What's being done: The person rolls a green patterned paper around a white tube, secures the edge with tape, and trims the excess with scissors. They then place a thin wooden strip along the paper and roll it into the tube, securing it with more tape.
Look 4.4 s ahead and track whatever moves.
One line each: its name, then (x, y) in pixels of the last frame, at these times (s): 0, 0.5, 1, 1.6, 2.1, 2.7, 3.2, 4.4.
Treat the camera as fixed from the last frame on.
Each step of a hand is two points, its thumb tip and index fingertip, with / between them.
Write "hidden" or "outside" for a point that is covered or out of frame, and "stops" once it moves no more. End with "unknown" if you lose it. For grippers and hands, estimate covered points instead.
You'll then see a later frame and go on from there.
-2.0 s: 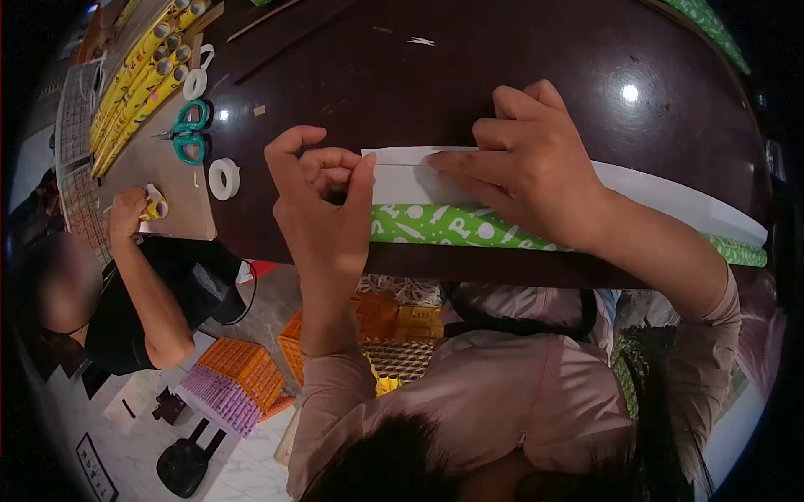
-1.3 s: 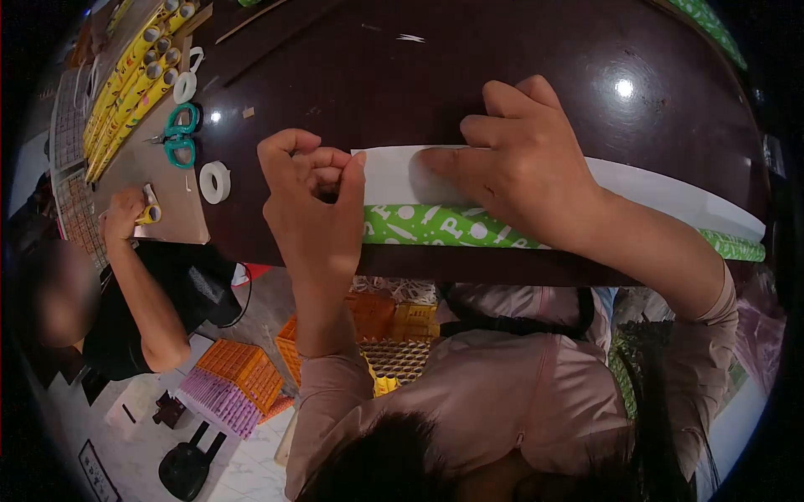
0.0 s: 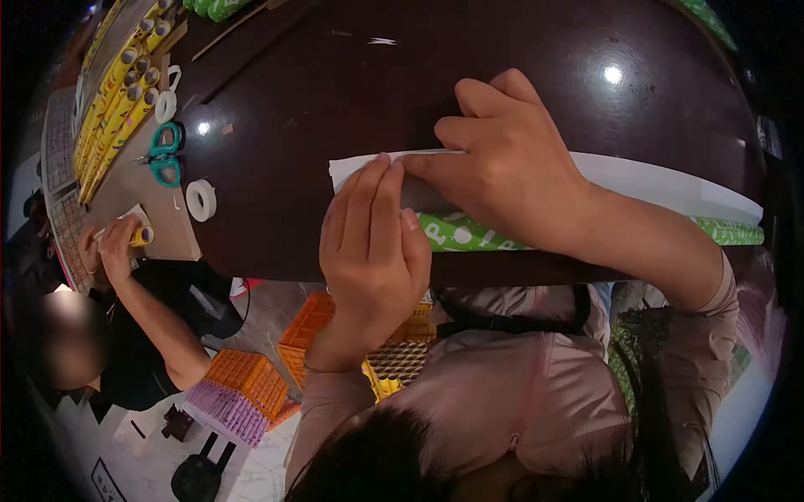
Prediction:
green patterned paper roll with white flap: (583, 198) (562, 210) (584, 210) (604, 209) (611, 211) (608, 214) (628, 221) (661, 214)
white tape roll: hidden (512, 160) (636, 172) (645, 172) (644, 173) (640, 177) (644, 177) (723, 200)
left hand: (398, 207)/(397, 165) (410, 214)/(400, 163) (404, 217)/(405, 166) (408, 209)/(410, 163) (407, 209)/(414, 161) (449, 214)/(423, 161) (610, 237)/(599, 178) (572, 232)/(582, 159)
right hand: (444, 177)/(437, 168) (491, 183)/(497, 154) (612, 185)/(634, 139) (618, 168)/(633, 144) (616, 165)/(631, 142) (613, 167)/(625, 142) (617, 166)/(630, 139) (706, 196)/(719, 173)

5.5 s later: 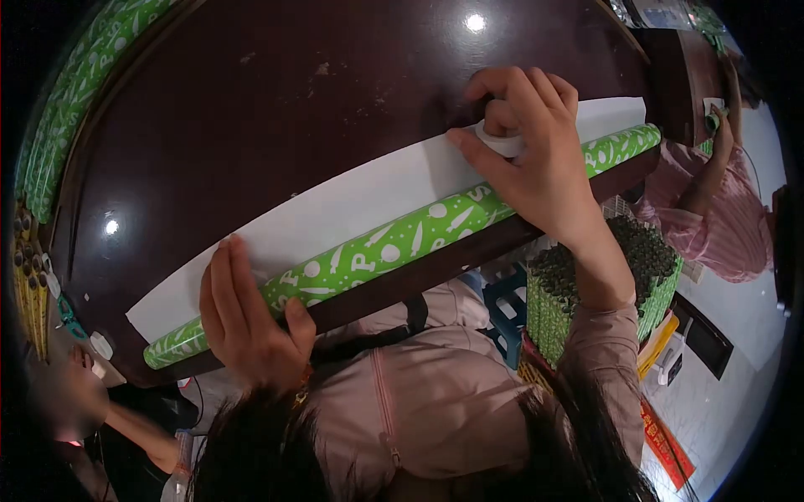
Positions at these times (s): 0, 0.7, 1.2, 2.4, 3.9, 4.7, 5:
green patterned paper roll with white flap: (396, 223) (382, 229) (453, 213) (490, 185) (496, 186) (520, 182) (523, 173)
white tape roll: (500, 138) (504, 140) (492, 153) (619, 118) (610, 131) (641, 129) (657, 122)
left hand: (286, 292)/(231, 241) (492, 214)/(459, 157) (453, 231)/(421, 170) (446, 228)/(437, 150) (594, 185)/(574, 133) (580, 180)/(580, 127) (577, 182)/(579, 123)
right hand: (467, 138)/(495, 135) (465, 134)/(476, 89) (446, 146)/(464, 99) (586, 115)/(600, 87) (576, 119)/(596, 94) (610, 129)/(624, 101) (643, 125)/(647, 109)

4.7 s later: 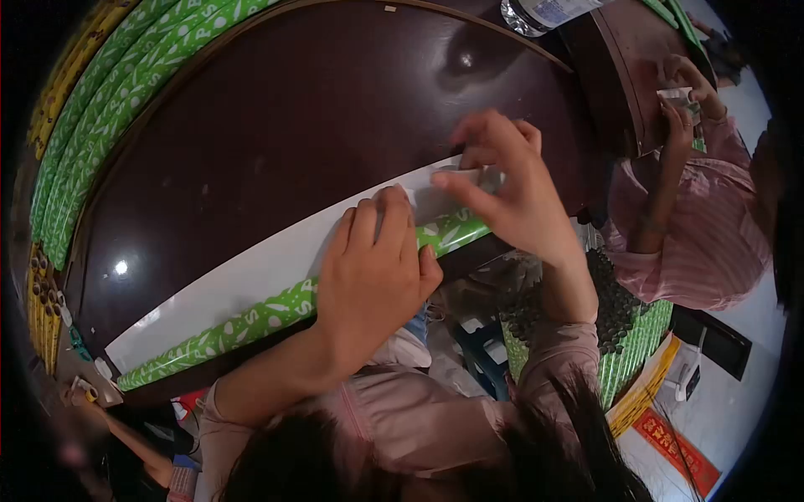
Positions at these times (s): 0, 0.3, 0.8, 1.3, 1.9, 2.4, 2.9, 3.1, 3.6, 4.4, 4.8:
green patterned paper roll with white flap: (304, 279) (308, 271) (313, 269) (334, 248) (320, 268) (308, 296) (282, 304) (280, 298) (259, 272) (257, 288) (273, 268)
white tape roll: (477, 174) (546, 146) (543, 141) (542, 141) (542, 146) (554, 155) (544, 159) stops
right hand: (444, 185)/(461, 142) (527, 157)/(541, 132) (521, 149)/(538, 139) (519, 151)/(538, 140) (519, 146)/(535, 132) (527, 156)/(547, 148) (462, 280)/(475, 233) (441, 273)/(453, 235) (447, 236)/(471, 211) (412, 252)/(412, 220) (403, 262)/(406, 224)

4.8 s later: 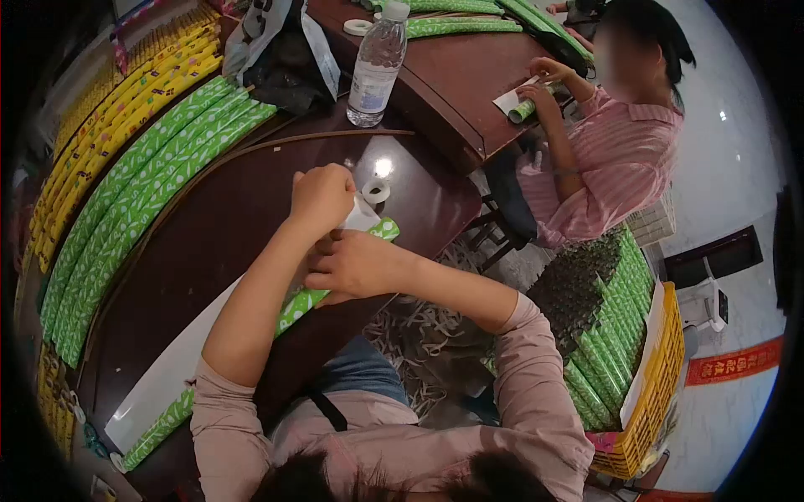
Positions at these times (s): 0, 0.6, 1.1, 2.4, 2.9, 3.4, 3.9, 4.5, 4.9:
green patterned paper roll with white flap: (232, 324) (250, 319) (252, 315) (256, 312) (256, 309) (249, 321) (249, 321) (226, 350) (220, 365)
white tape roll: (376, 191) (371, 184) (380, 191) hidden (387, 192) (372, 162) (387, 170) stops
left hand: (345, 195)/(347, 193) (345, 198)/(349, 199) (350, 192)/(351, 192) (354, 193)/(350, 194) (356, 192)/(351, 194) (350, 161)/(354, 169) (311, 118)/(331, 125) (236, 390)/(223, 356) (224, 406)/(209, 378)
right hand: (321, 308)/(312, 279) (319, 310)/(308, 284) (374, 200)/(362, 187) (371, 202)/(366, 193) (375, 195)/(373, 188) (364, 177)/(362, 149) (335, 278)/(314, 238) (322, 310)/(298, 295) (245, 299)/(222, 272)

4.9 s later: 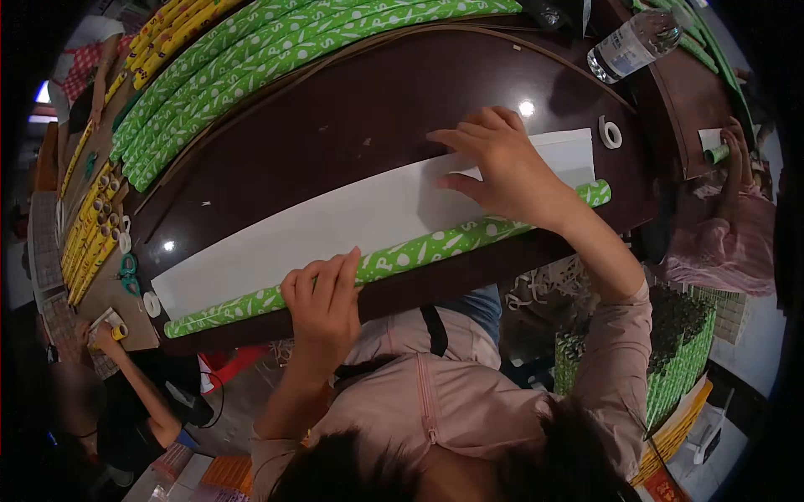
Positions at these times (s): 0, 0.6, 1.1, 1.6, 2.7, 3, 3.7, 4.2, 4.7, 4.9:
green patterned paper roll with white flap: (383, 245) (388, 263) (380, 263) (375, 289) (414, 238) (442, 228) (297, 268) (244, 284) (249, 286) (260, 288)
left hand: (349, 290)/(354, 253) (343, 307)/(350, 284) (339, 300)/(346, 280) (342, 317)/(351, 295) (367, 290)/(376, 260) (300, 291)/(295, 265) (278, 304)/(266, 276) (274, 300)/(265, 278) (272, 299)/(268, 286) (275, 302)/(268, 286)
right hand: (453, 183)/(441, 140) (487, 259)/(478, 248) (484, 248)/(474, 242) (479, 277)/(476, 284) (423, 274)/(444, 248) (442, 271)/(469, 242) (581, 72)/(585, 58) (160, 220)/(158, 221) (52, 130)/(52, 122) unknown

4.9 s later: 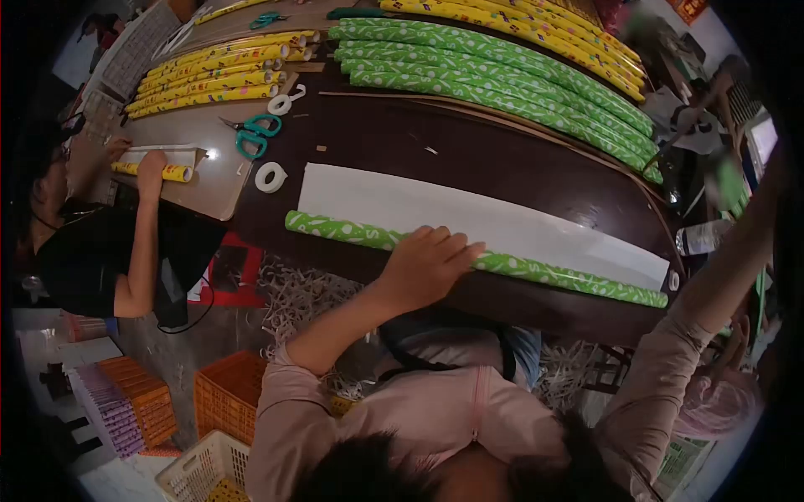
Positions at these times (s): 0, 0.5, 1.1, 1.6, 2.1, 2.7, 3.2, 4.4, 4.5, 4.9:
green patterned paper roll with white flap: (492, 245) (548, 263) (502, 252) (507, 248) (507, 252) (507, 252) (503, 250) (494, 244) stops
thin wooden strip: (697, 113) hidden (497, 320) (471, 297) (439, 292) (427, 290) (378, 274) (365, 272) stops
left hand: (462, 264)/(480, 248) (462, 266)/(489, 247) (468, 268)/(479, 244) (454, 275)/(461, 259) (310, 178)/(296, 160) (314, 178)/(298, 147) (314, 174)/(280, 144) (309, 176)/(259, 143) stops

